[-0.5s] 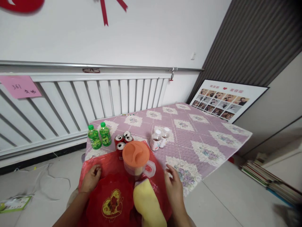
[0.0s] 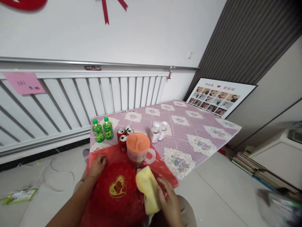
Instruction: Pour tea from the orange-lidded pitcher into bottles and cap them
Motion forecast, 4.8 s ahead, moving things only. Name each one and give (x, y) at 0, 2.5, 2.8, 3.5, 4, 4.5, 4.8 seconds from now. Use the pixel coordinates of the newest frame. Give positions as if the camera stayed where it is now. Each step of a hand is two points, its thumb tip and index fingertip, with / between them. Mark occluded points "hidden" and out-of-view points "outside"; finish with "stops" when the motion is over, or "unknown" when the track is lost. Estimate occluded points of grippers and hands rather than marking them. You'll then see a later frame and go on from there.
green tea bottle: (108, 129) (108, 129) (108, 129) (107, 133) (113, 161) (123, 174) (127, 173)
green bottle cap: (106, 119) hidden hidden hidden (100, 145) (111, 155) (120, 152)
yellow sponge: (149, 189) hidden hidden (142, 186) (136, 191) stops
left hand: (105, 158)/(107, 157) (106, 120)/(108, 115) (107, 121)/(109, 118) (104, 130)/(108, 125) (100, 150)/(103, 141) (109, 161)/(113, 151) (113, 171)/(112, 151)

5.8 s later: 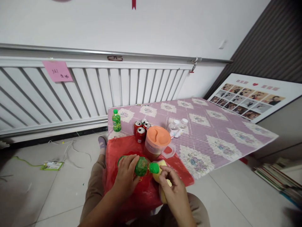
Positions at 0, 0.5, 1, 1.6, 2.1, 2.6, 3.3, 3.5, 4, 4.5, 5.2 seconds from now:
green tea bottle: (136, 165) (135, 167) (138, 171) (137, 170) (137, 170) (138, 171) (137, 170) (138, 170) (138, 171) (136, 168) (129, 162)
green bottle cap: (154, 168) (159, 175) (161, 180) (161, 181) (162, 181) (164, 183) (162, 182) (162, 181) (165, 183) (179, 180) (177, 170)
left hand: (134, 174)/(139, 158) (133, 173)/(143, 163) (136, 177)/(146, 166) (135, 176)/(145, 167) (135, 176)/(146, 167) (137, 177)/(147, 168) (135, 177)/(145, 167) (136, 176)/(146, 167) (138, 177)/(147, 168) (135, 174)/(137, 159) (132, 165)/(125, 153)
right hand: (160, 173)/(159, 168) (159, 176)/(159, 176) (161, 182)/(160, 182) (162, 184)/(162, 172) (162, 185)/(159, 175) (162, 182)/(159, 177) (162, 185)/(158, 176) (162, 185)/(162, 173) (163, 184)/(161, 177) (177, 180)/(176, 173) (174, 170)/(177, 175)

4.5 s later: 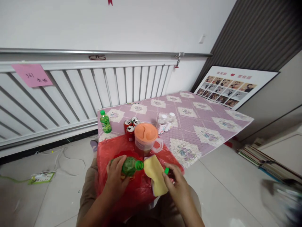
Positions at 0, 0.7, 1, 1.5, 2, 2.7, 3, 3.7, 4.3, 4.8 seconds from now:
green tea bottle: (126, 166) (120, 162) (123, 163) (125, 162) (125, 161) (125, 161) (125, 160) (125, 161) (126, 160) (126, 159)
green bottle cap: (167, 171) (167, 162) (167, 162) stops
yellow sponge: (156, 176) (156, 176) (156, 176) (156, 176) (156, 176) (153, 172) (153, 169) (154, 170) (154, 170) (153, 173)
left hand: (125, 172)/(126, 157) (123, 164)/(115, 153) (125, 165)/(117, 153) (127, 165)/(122, 151) stops
right hand: (164, 172)/(163, 165) (164, 162)/(168, 167) (163, 161)/(165, 162) (163, 161)/(164, 156) (166, 162)/(166, 159) (152, 181)/(157, 167) (156, 178)/(156, 164) (147, 186)/(146, 169) (148, 185)/(148, 169) (150, 175)/(153, 164)

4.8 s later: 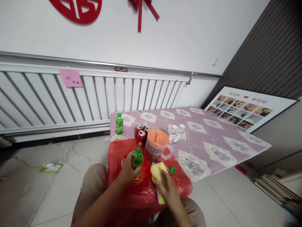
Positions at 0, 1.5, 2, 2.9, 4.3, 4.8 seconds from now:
orange-lidded pitcher: (156, 145) (165, 137) (169, 149) (163, 153) (161, 151) (159, 150)
right hand: (158, 180)/(160, 170) (180, 133)/(184, 142) (182, 138)/(184, 144) (170, 140)/(180, 148) (163, 138)/(174, 144) (161, 135)/(172, 142)

